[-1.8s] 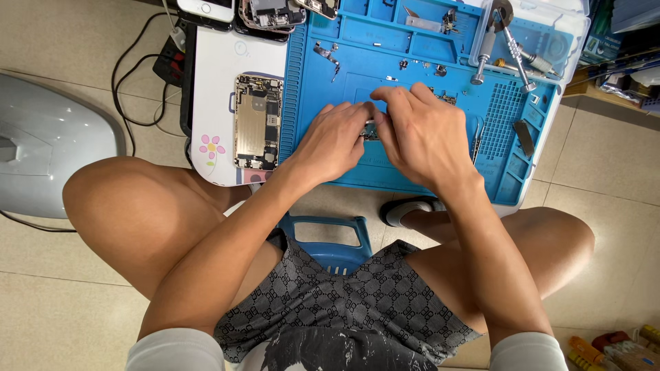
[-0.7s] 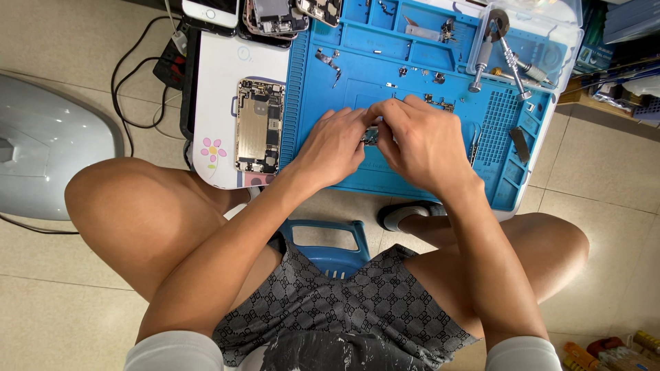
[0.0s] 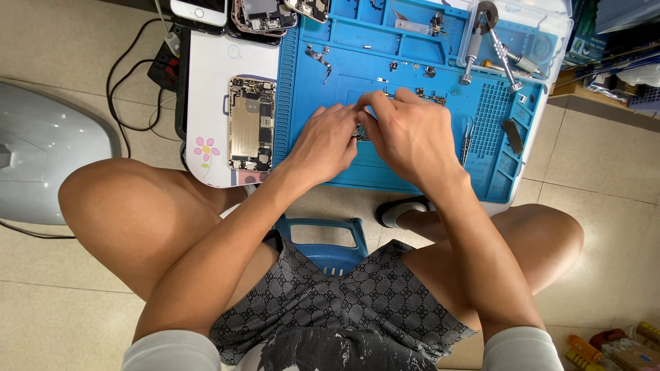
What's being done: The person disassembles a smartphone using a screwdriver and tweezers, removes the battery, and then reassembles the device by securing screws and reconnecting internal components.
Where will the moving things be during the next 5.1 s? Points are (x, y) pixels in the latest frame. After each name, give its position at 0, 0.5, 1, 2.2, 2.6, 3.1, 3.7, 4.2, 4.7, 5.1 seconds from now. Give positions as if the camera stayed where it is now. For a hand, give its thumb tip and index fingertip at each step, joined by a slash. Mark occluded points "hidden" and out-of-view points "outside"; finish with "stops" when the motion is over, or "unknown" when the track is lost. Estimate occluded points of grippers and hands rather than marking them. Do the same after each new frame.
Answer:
silver phone rear housing: (369, 132) (367, 132) (365, 132) (411, 131) (433, 147) (435, 142) (442, 147) (436, 141) (381, 145) (394, 142)
light blue precision screwdriver: hidden hidden hidden (467, 196) (439, 202) (440, 195) (443, 196) (436, 197) (446, 162) (439, 166)
left hand: (351, 133)/(357, 130) (351, 135)/(353, 136) (349, 137)/(355, 131) (378, 136)/(387, 115) (397, 156)/(405, 132) (399, 150)/(406, 129) (401, 155)/(409, 132) (396, 146)/(405, 125) (386, 109)/(384, 125) (384, 110)/(396, 86)
right hand: (367, 109)/(365, 106) (367, 109)/(363, 106) (367, 109)/(362, 108) (455, 177)/(445, 176) (411, 178)/(416, 173) (406, 176)/(421, 168) (408, 181)/(423, 176) (408, 176)/(416, 170) (414, 145)/(413, 137) (411, 150)/(409, 155)

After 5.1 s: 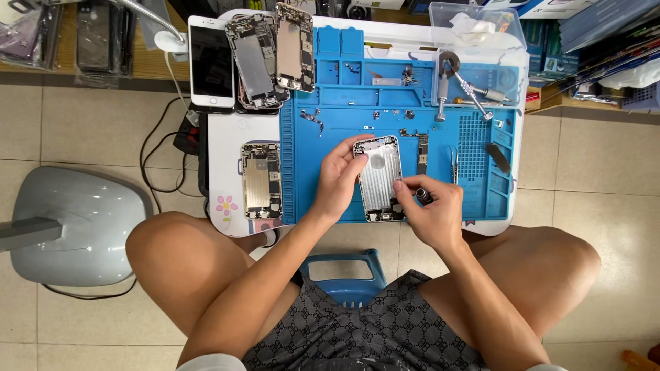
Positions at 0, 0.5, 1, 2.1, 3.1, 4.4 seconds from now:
silver phone rear housing: (379, 179) (380, 174) (386, 166) (386, 174) (382, 169) (400, 170)
light blue precision screwdriver: (422, 196) (419, 199) (417, 189) (472, 150) (465, 144) (406, 176)
left hand: (366, 155)/(374, 133) (361, 159)/(372, 134) (362, 154)/(371, 130) (340, 162)/(340, 150) (346, 163)/(345, 155) (385, 166)/(388, 163)
right hand: (395, 184)/(394, 189) (398, 184)/(399, 195) (401, 176)/(398, 185) (465, 142)/(464, 141) (463, 148)/(464, 148) (392, 164)/(391, 164)

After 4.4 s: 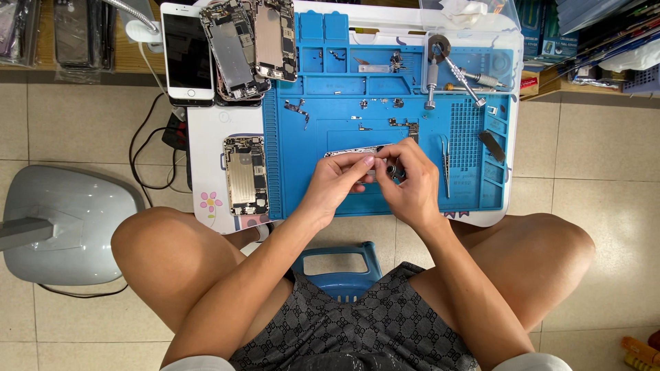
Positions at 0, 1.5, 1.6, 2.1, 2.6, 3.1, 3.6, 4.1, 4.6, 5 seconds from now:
light blue precision screwdriver: (393, 170) (443, 158) (438, 162) (434, 166) (435, 169) (434, 166) (456, 158) stops
left hand: (372, 159)/(376, 157) (365, 145)/(378, 148) (367, 146)/(379, 150) (376, 152)/(385, 152) (378, 152)/(388, 152) (378, 152)/(390, 152) (332, 127)/(346, 142) (340, 141)/(340, 139) (322, 138)/(332, 135) (351, 184)/(334, 149)
right hand: (378, 157)/(377, 158) (415, 152)/(418, 146) (408, 154)/(411, 150) (412, 155)/(413, 155) (409, 157)/(411, 158) (411, 154)/(413, 157) (437, 149)/(433, 153) stops

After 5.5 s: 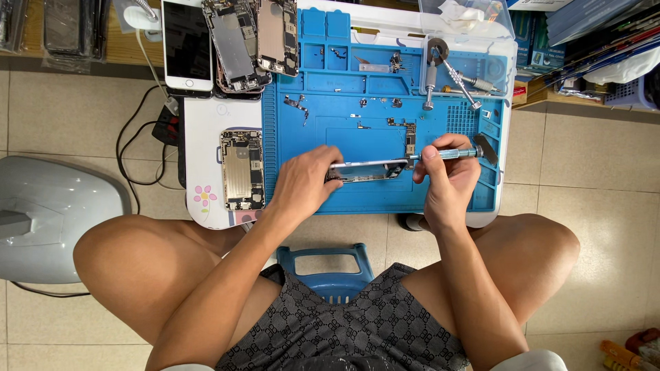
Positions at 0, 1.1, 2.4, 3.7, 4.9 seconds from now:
silver phone rear housing: (367, 171) (351, 158) (339, 157) (340, 157) (331, 157)
light blue precision screwdriver: (445, 155) (385, 153) (344, 150) (342, 150) hidden
left hand: (337, 185)/(339, 167) (318, 166)/(338, 141) (324, 163)/(334, 151) (322, 163)/(336, 149) (327, 163)/(330, 158)
right hand: (429, 147)/(434, 146) (375, 146)/(375, 154) (337, 145)/(341, 151) (332, 147)/(336, 143) (335, 143)/(339, 148)

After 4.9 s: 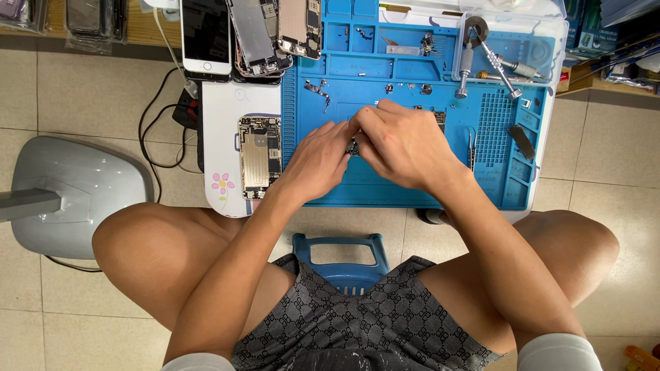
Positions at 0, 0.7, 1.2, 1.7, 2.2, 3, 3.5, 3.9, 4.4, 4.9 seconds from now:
silver phone rear housing: (355, 145) (351, 148) (357, 147) (364, 142) (370, 144) (369, 147) (367, 148) stops
left hand: (351, 151)/(354, 146) (348, 152)/(341, 158) (347, 155)/(346, 148) (344, 155)/(353, 116) (350, 161)/(360, 118) (350, 163)/(361, 124) (347, 159)/(359, 120) (347, 156)/(356, 126) (349, 156)/(352, 135) (350, 155)/(359, 137)
right hand: (362, 130)/(366, 136) (348, 120)/(348, 119) (351, 118)/(351, 112) (358, 110)/(357, 105) (362, 108)/(354, 98) (360, 121)/(354, 108) (360, 125)/(357, 115) (354, 114)/(359, 109) (348, 124)/(350, 111) (357, 136)/(356, 123)

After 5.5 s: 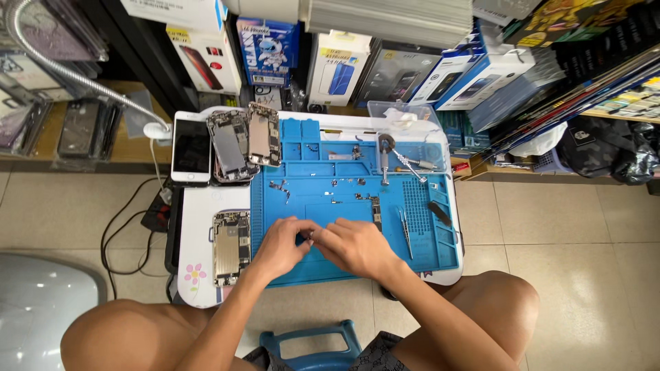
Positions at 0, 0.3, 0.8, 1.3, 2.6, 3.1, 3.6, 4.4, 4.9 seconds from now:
silver phone rear housing: (307, 237) (313, 238) (329, 239) (342, 236) (343, 237) (343, 237) (344, 237) (327, 235) (326, 236)
light blue precision screwdriver: hidden hidden (343, 243) (432, 175) (406, 168) (395, 167) (385, 171) stops
gray-grip precision screwdriver: (385, 164) (385, 164) (385, 164) (385, 164) (385, 164) (385, 164) (385, 161) (338, 224) (332, 225)
silver precision screwdriver: (407, 165) (407, 165) (407, 165) (407, 165) (393, 168) stops
left hand: (309, 241)/(317, 238) (312, 244)/(324, 239) (311, 242)/(322, 232) (310, 239)/(320, 230) stops
right hand: (320, 241)/(317, 238) (322, 242)/(326, 243) (333, 242)/(329, 243) (431, 174)/(435, 169) (411, 171)/(414, 166) (401, 176)/(395, 168) (388, 177)/(381, 173) (328, 222)/(334, 224) (323, 222)/(328, 224)

